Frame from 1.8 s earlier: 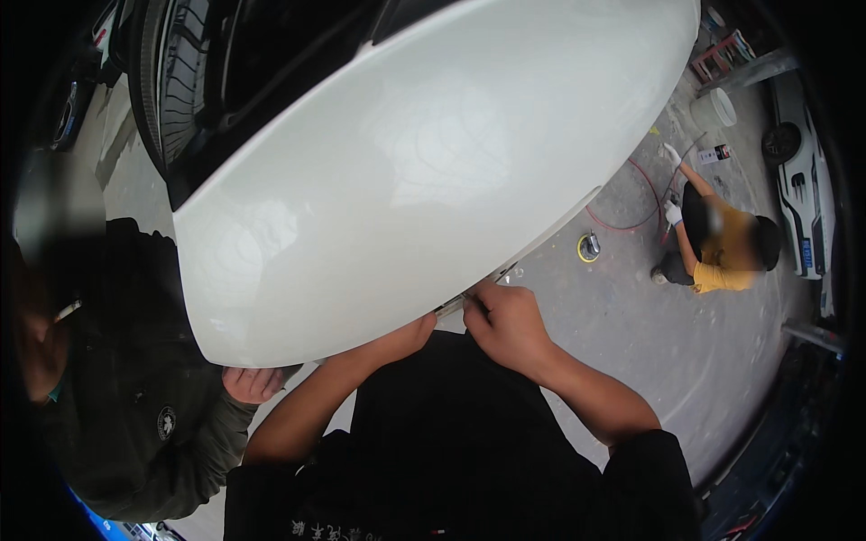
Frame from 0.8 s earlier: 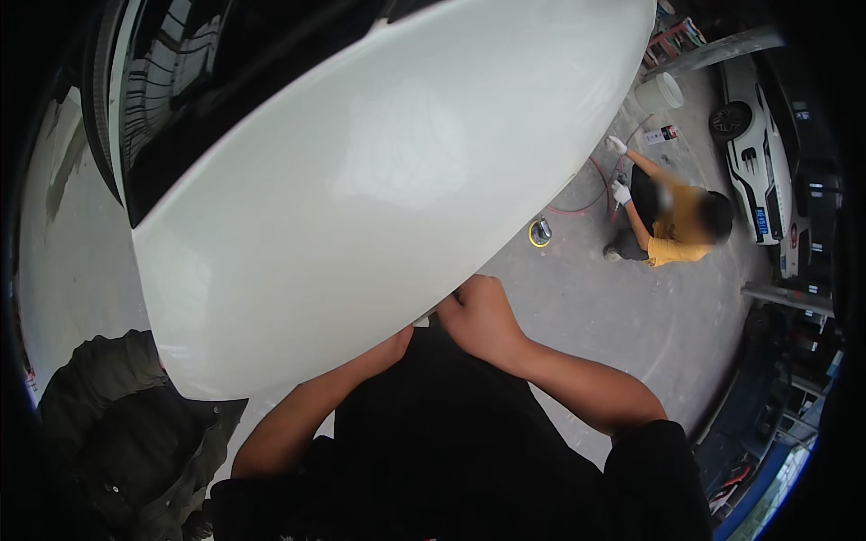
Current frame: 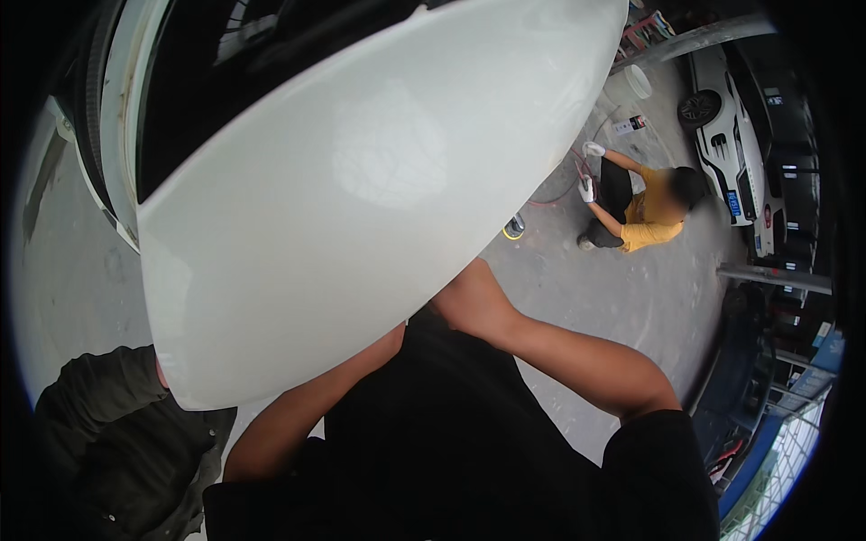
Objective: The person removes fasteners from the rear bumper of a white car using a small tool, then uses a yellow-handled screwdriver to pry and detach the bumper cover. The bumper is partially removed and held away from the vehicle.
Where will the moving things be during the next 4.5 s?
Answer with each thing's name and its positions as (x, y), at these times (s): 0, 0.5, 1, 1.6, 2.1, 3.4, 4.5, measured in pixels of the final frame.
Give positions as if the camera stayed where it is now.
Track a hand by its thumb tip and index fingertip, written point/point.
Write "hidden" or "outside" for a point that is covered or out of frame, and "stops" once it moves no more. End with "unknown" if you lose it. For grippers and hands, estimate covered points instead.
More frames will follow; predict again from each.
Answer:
small L-shaped metal key: hidden hidden hidden (418, 287) hidden (406, 311) (389, 286)
white rear bumper cover: (410, 311) (414, 310) (404, 315) (408, 312) (402, 322) (406, 323) (400, 330)
left hand: (382, 306)/(395, 280) (378, 314)/(390, 287) (374, 315)/(384, 299) (374, 318)/(388, 300) (380, 318)/(387, 301) (379, 323)/(387, 311) (381, 324)/(388, 310)
right hand: (429, 276)/(423, 273) (390, 273)/(377, 253) (419, 293)/(409, 289) (436, 295)/(428, 278) (411, 291)/(414, 291) (433, 310)/(427, 300) (395, 290)/(408, 292)

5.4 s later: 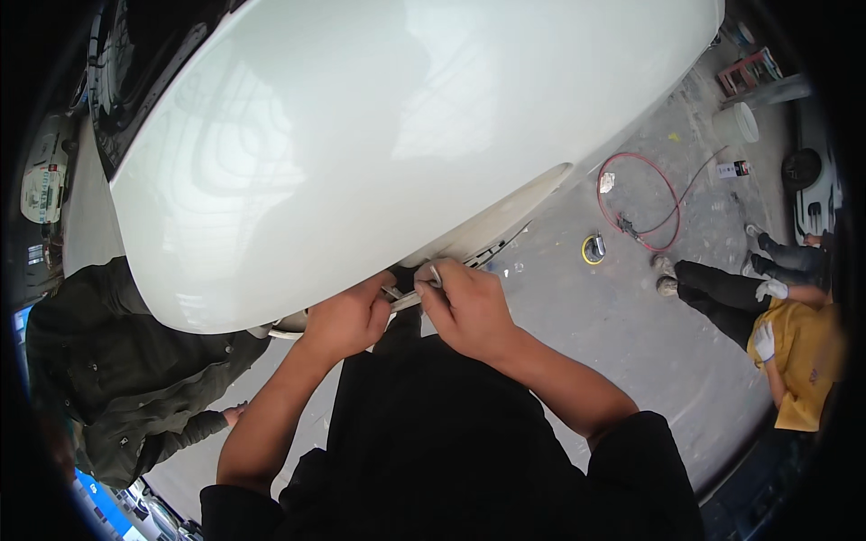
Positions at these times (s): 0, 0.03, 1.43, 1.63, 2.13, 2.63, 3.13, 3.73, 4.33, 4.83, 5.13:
small L-shaped metal key: (434, 275) (438, 273) (424, 252) hidden hidden hidden (434, 248) (510, 306) (576, 199) (663, 162) (702, 145)
white rear bumper cover: (405, 302) (404, 299) (405, 269) (404, 271) (405, 278) (405, 285) (411, 271) (450, 248) (450, 248) hidden hidden
left hand: (374, 294)/(387, 283) (373, 292)/(387, 281) (376, 266)/(385, 254) (377, 271)/(386, 255) (389, 277)/(392, 264) (390, 275)/(390, 262) (383, 256)/(378, 252) (446, 295)/(450, 277) (535, 255)/(540, 255) (579, 182)/(569, 184) (676, 111)/(670, 119)
right hand: (424, 283)/(423, 274) (425, 283)/(424, 274) (432, 253)/(415, 250) (426, 251)/(411, 262) (383, 222)/(389, 239) (409, 247)/(401, 234) (444, 268)/(446, 248) (506, 326)/(510, 315) (574, 201)/(568, 201) (621, 201)/(619, 207) (665, 127)/(660, 128)

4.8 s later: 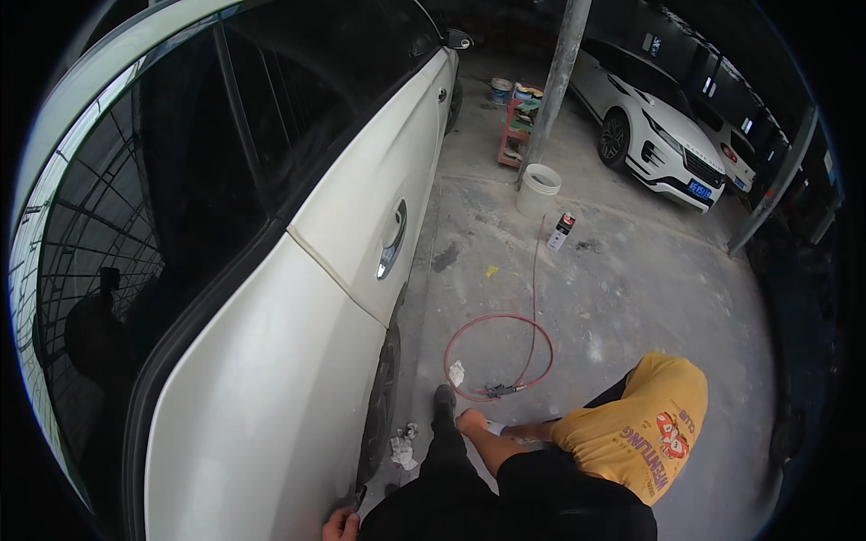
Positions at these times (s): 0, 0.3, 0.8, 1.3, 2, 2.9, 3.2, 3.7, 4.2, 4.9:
small L-shaped metal key: (458, 376) (487, 319) (525, 231) (587, 185) (581, 170) (581, 164) hidden hidden hidden hidden
left hand: (357, 516)/(359, 511) (412, 371)/(417, 374) (516, 231)/(519, 237) (585, 178)/(586, 183) (578, 164)/(579, 172) (576, 161)/(578, 166) (619, 168)/(623, 173) (608, 159)/(612, 163) (597, 136)/(601, 140) (599, 138)/(602, 140)
right hand: (457, 417)/(462, 419) (445, 335)/(443, 335) (535, 237)/(535, 229) (625, 145)/(616, 141) (627, 135)/(625, 132) (590, 157)/(590, 160) (565, 131)/(564, 133) (556, 110)/(557, 111) (537, 100)/(531, 96) (546, 100)/(543, 99)

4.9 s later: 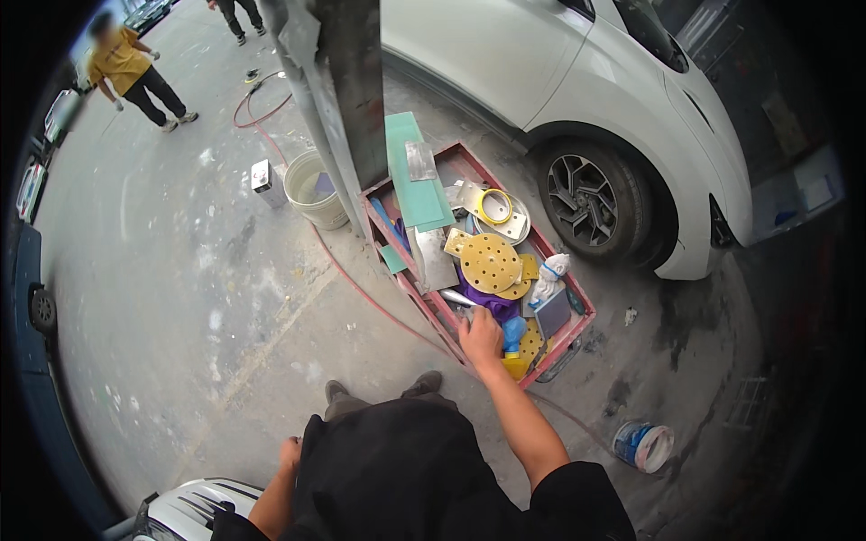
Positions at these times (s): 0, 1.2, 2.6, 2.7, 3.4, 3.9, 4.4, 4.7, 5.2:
small L-shaped metal key: hidden hidden (282, 448) (302, 444) (570, 518) hidden hidden hidden hidden
gray metal sheet: (433, 258) (418, 209) (432, 256) stops
left hand: (303, 439)/(300, 446) (287, 448)/(290, 456) (280, 432)/(283, 444) (302, 427)/(305, 440) (582, 504)/(574, 516) (603, 503)/(593, 510) outside (467, 528)/(467, 534) (481, 525)/(482, 530)
right hand: (467, 318)/(475, 309) (411, 248)/(414, 234) (465, 480)/(464, 481) (475, 494)/(472, 495) outside (612, 522)/(612, 519) (570, 425)/(570, 418) (507, 323)/(509, 317) (507, 326)/(513, 313)

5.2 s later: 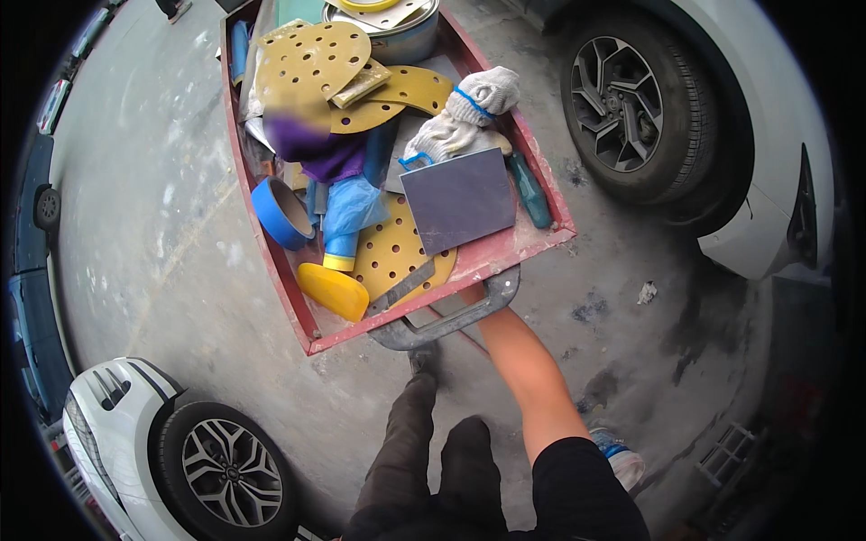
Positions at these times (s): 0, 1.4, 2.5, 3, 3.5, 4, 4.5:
small L-shaped metal key: hidden hidden (65, 186) (95, 67) (122, 15) hidden hidden
yellow-handled screwdriver: hidden (497, 337) (69, 176) (115, 63) outside hidden hidden
left hand: (342, 507)/(345, 512) (388, 523)/(392, 522) (65, 176)/(73, 180) (96, 81)/(102, 78) (123, 11)/(120, 16) unknown
right hand: (443, 237)/(461, 220) (523, 370)/(530, 379) (74, 147)/(80, 159) (113, 63)/(119, 66) outside unknown

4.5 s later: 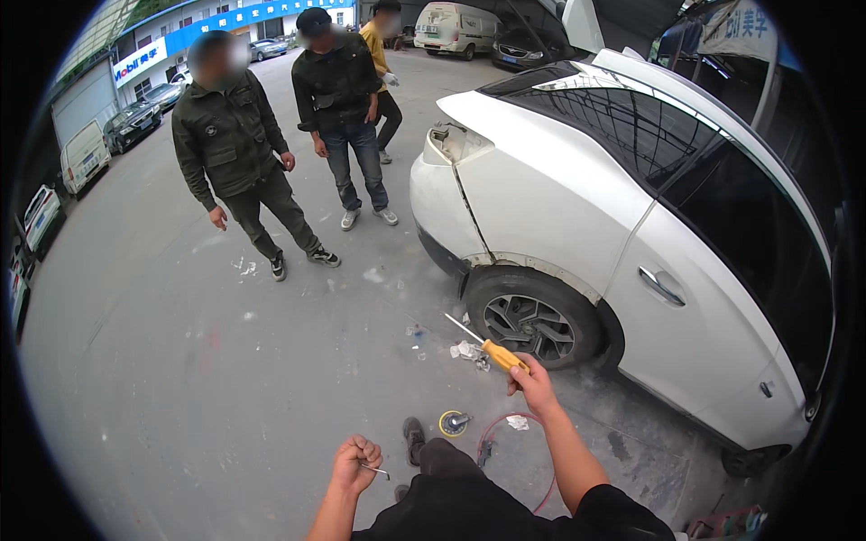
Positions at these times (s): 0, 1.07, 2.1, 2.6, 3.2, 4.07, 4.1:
yellow-handled screwdriver: (490, 348) (483, 194) (471, 189) (466, 186) stops
white rear bumper cover: (441, 214) (441, 217) (424, 212) (422, 214) stops
left hand: (366, 453)/(360, 447) (448, 164)/(458, 165) (440, 163)/(446, 165) stops
right hand: (514, 367)/(509, 358) (501, 200)/(499, 201) unknown

